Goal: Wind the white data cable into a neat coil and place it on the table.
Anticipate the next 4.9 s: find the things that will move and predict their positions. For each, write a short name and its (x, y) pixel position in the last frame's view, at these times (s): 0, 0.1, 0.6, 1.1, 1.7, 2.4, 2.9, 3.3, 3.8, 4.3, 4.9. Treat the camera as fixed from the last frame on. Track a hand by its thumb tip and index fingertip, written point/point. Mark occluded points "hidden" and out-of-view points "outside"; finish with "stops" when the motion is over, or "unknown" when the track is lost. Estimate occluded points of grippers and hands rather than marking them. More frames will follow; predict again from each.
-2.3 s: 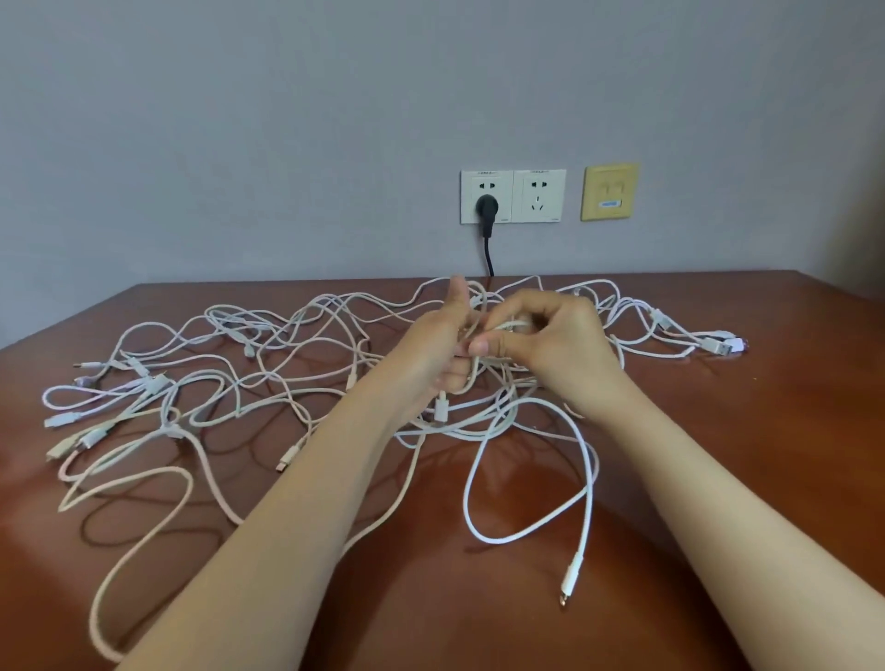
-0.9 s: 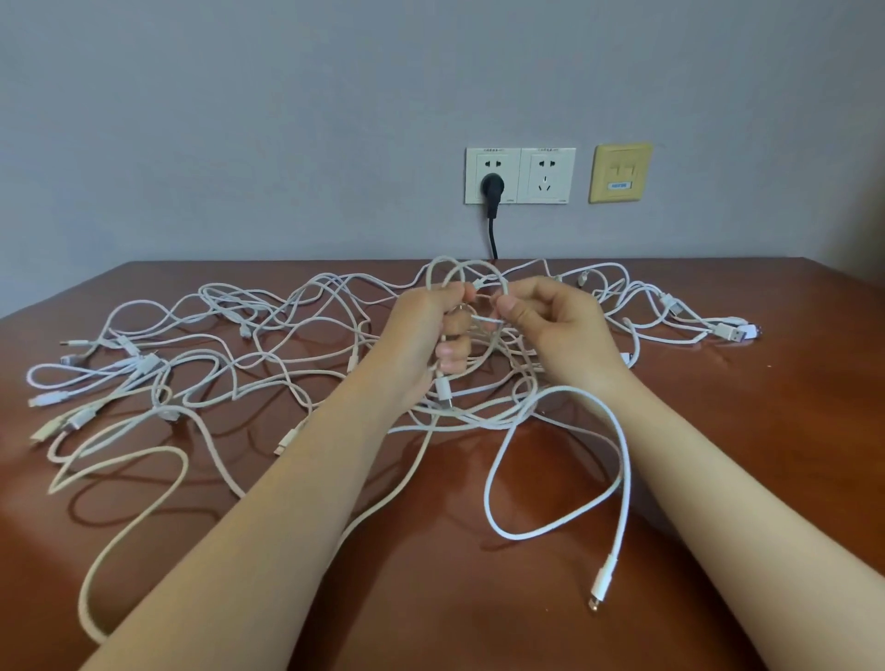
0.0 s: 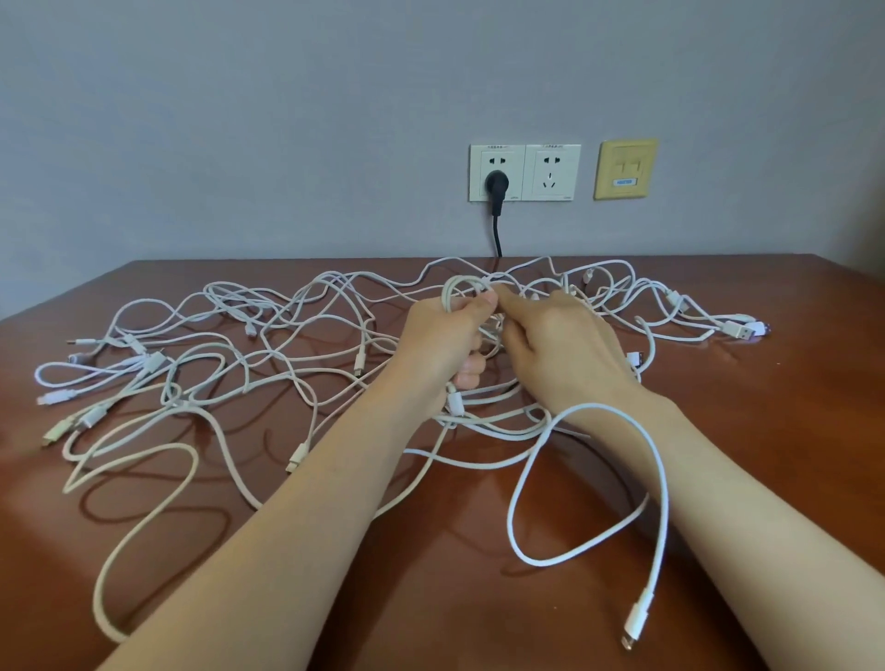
white data cable: (466, 302) (466, 302) (474, 291) (432, 274) (470, 314) (403, 322) (460, 342) (502, 321) (452, 307) (464, 293) (470, 297)
left hand: (495, 293)/(492, 315) (494, 297)/(499, 316) (498, 282)/(516, 303) (437, 246)/(458, 258) (475, 260)/(487, 296) (389, 252)/(404, 271) (453, 243)/(477, 317) (546, 303)/(510, 347) (478, 276)/(479, 322) (480, 275)/(475, 325) (475, 278)/(472, 299)
right hand: (502, 307)/(478, 267) (501, 312)/(476, 264) (511, 318)/(519, 274) (489, 310)/(492, 314) (496, 349)/(468, 358) (469, 403)/(465, 385) (473, 319)/(470, 331) (528, 312)/(521, 295) (497, 321)/(506, 330) (489, 320)/(498, 334) (474, 337)/(469, 339)

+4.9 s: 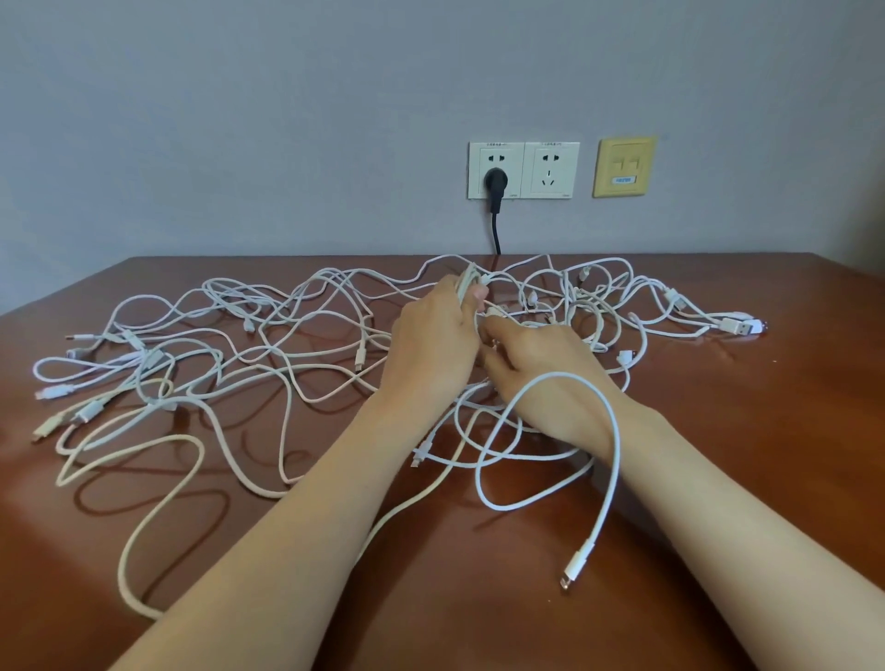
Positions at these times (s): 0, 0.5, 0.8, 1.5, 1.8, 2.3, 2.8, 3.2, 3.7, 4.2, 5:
white data cable: (467, 293) (391, 315) (386, 312) (479, 336) (499, 328) (492, 328) (453, 296) (480, 310) (440, 286) (465, 297) (380, 316)
left hand: (472, 274)/(470, 295) (380, 266)/(394, 275) (390, 280)/(399, 285) (466, 264)/(481, 349) (546, 303)/(533, 371) (520, 327)/(518, 357) (470, 285)/(472, 323) (494, 302)/(500, 344) (457, 271)/(477, 301) (479, 274)/(467, 313) (376, 258)/(397, 282)
right hand: (471, 333)/(467, 335) (463, 343)/(473, 354) (470, 345)/(476, 350) (450, 349)/(487, 334) (499, 324)/(522, 311) (511, 320)/(510, 318) (528, 331)/(512, 323) (502, 330)/(532, 323) (485, 332)/(493, 351) (467, 360)/(480, 370) (464, 371)/(474, 370)

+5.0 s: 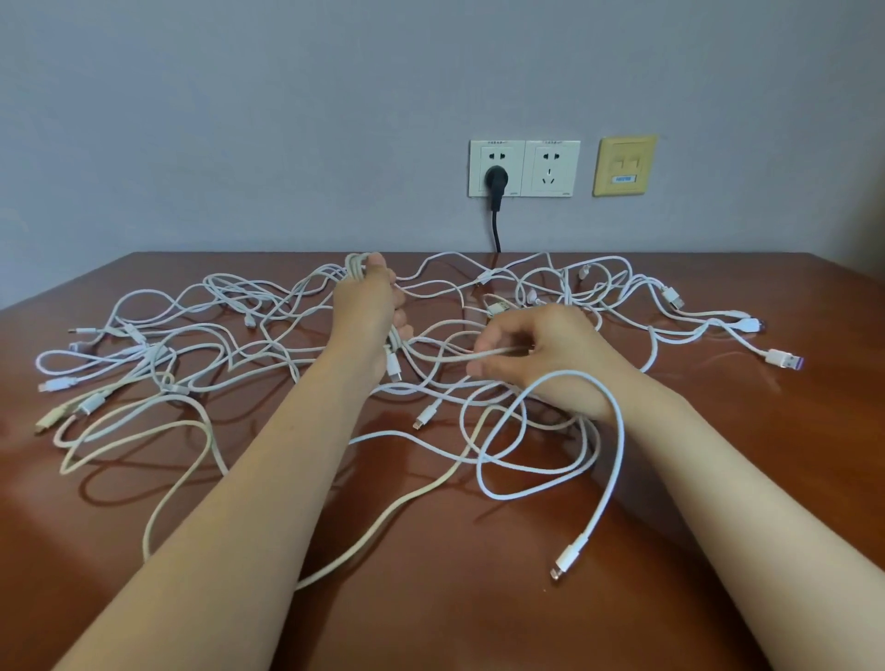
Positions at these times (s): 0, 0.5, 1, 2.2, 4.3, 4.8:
white data cable: (380, 311) (466, 352) (448, 309) (459, 313) (514, 342) (510, 329)
left hand: (376, 254)/(398, 278) (508, 266)/(523, 343) (472, 271)/(477, 313) (519, 269)/(506, 322) unknown
right hand: (462, 366)/(473, 365) (478, 313)/(515, 315) (488, 334)/(505, 320) (467, 349)/(463, 284) (493, 264)/(517, 341) (522, 244)/(575, 303)

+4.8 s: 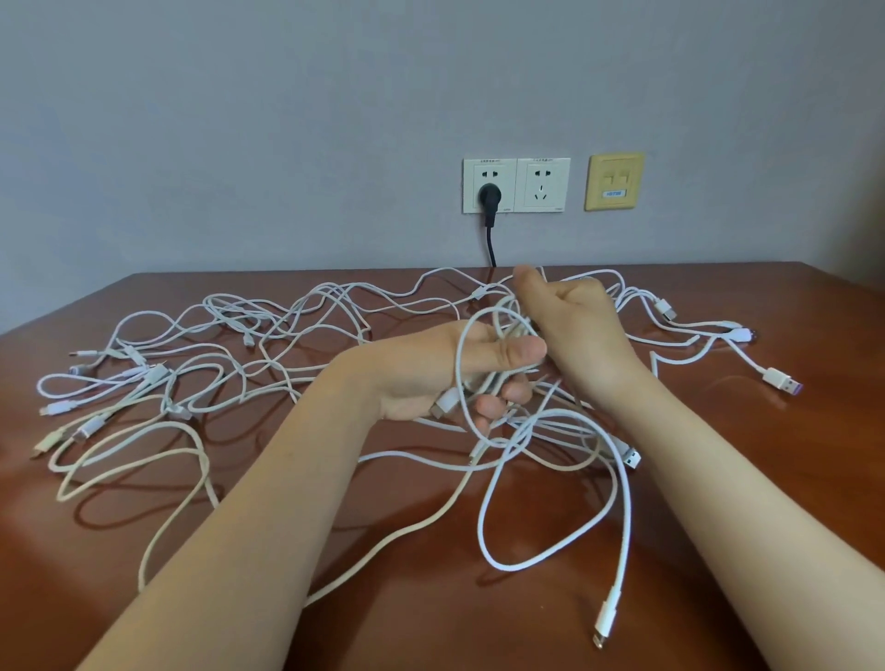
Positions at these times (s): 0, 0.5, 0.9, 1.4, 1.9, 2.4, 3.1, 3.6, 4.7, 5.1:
white data cable: (503, 346) (479, 292) (432, 265) (482, 324) (541, 339) (536, 340) (442, 295) (487, 331) (517, 317) (509, 333)
right hand: (512, 263)/(564, 320) (505, 278)/(515, 255) (562, 337)/(576, 288) (483, 312)/(452, 286) (511, 288)/(516, 299) (527, 297)/(508, 309) (454, 332)/(463, 343) (496, 296)/(475, 299) (522, 270)/(521, 296) (519, 276)/(511, 295)

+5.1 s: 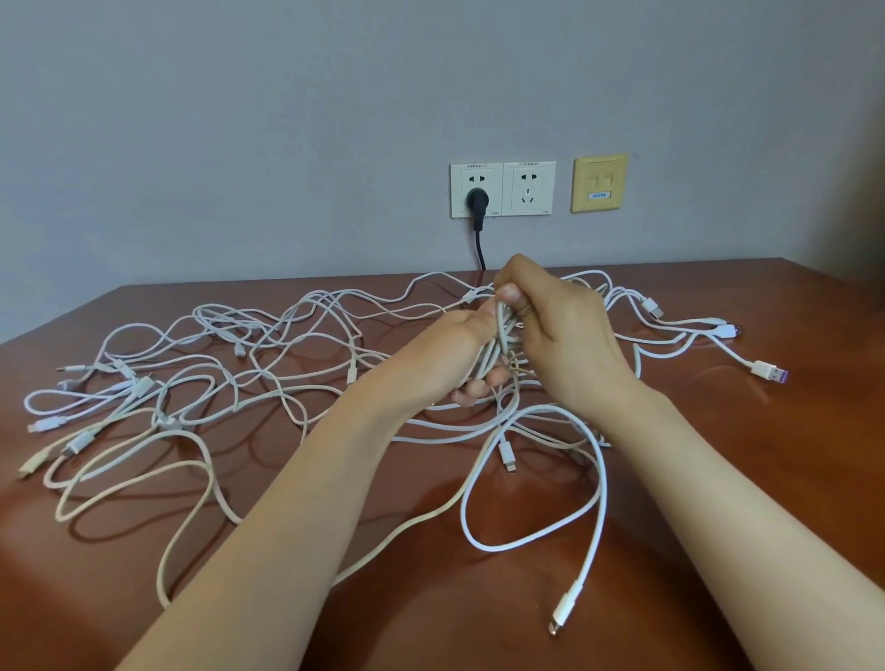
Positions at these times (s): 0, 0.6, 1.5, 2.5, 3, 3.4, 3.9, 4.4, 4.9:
white data cable: (498, 336) (508, 323) (507, 299) (496, 340) (530, 358) (496, 305) (491, 291) (497, 283) (480, 286)
right hand: (506, 280)/(498, 299) (503, 274)/(513, 309) (500, 297)/(504, 330) (485, 312)/(488, 321) (496, 327)/(505, 326) (492, 298)/(479, 297) (494, 297)/(506, 322) (501, 292)/(506, 326) (499, 268)/(479, 297)

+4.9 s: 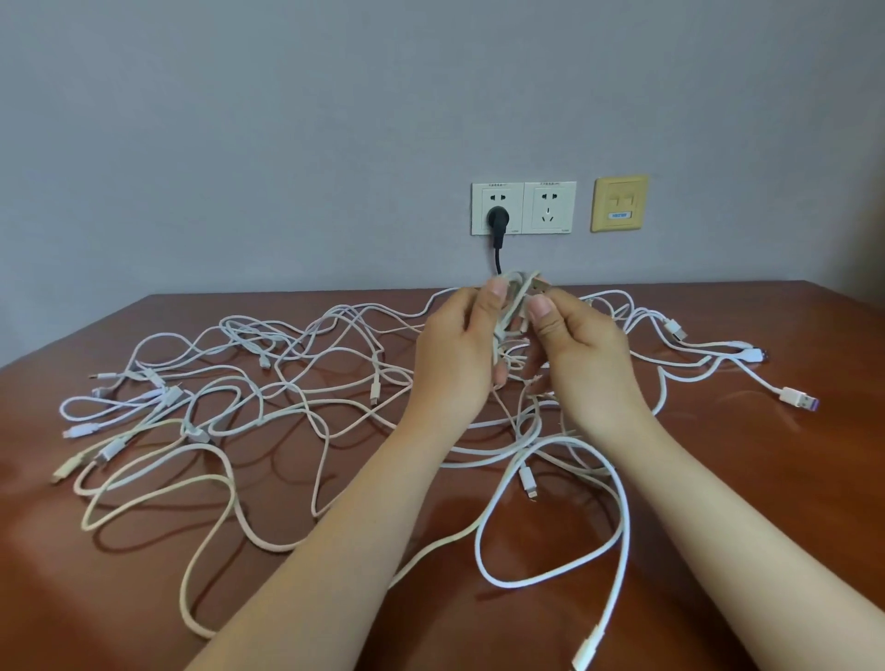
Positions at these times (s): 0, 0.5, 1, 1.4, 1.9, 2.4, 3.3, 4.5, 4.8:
white data cable: (510, 307) (522, 321) (529, 327) (522, 324) (527, 323) (530, 325) (528, 324) (389, 281) (297, 274)
left hand: (498, 273)/(514, 310) (536, 316)/(518, 348) (522, 314)/(530, 337) (511, 303)/(530, 300) (513, 301)/(539, 305) (518, 313)/(533, 302) (516, 310)/(533, 323) (375, 296)/(392, 256) (244, 273)/(269, 250)
right hand: (529, 290)/(509, 319) (522, 316)/(539, 363) (516, 328)/(531, 377) (506, 315)/(520, 346) (515, 308)/(509, 320) (514, 327)/(499, 331) (515, 323)/(511, 331) (425, 311)/(424, 291) (324, 293)/(333, 274)

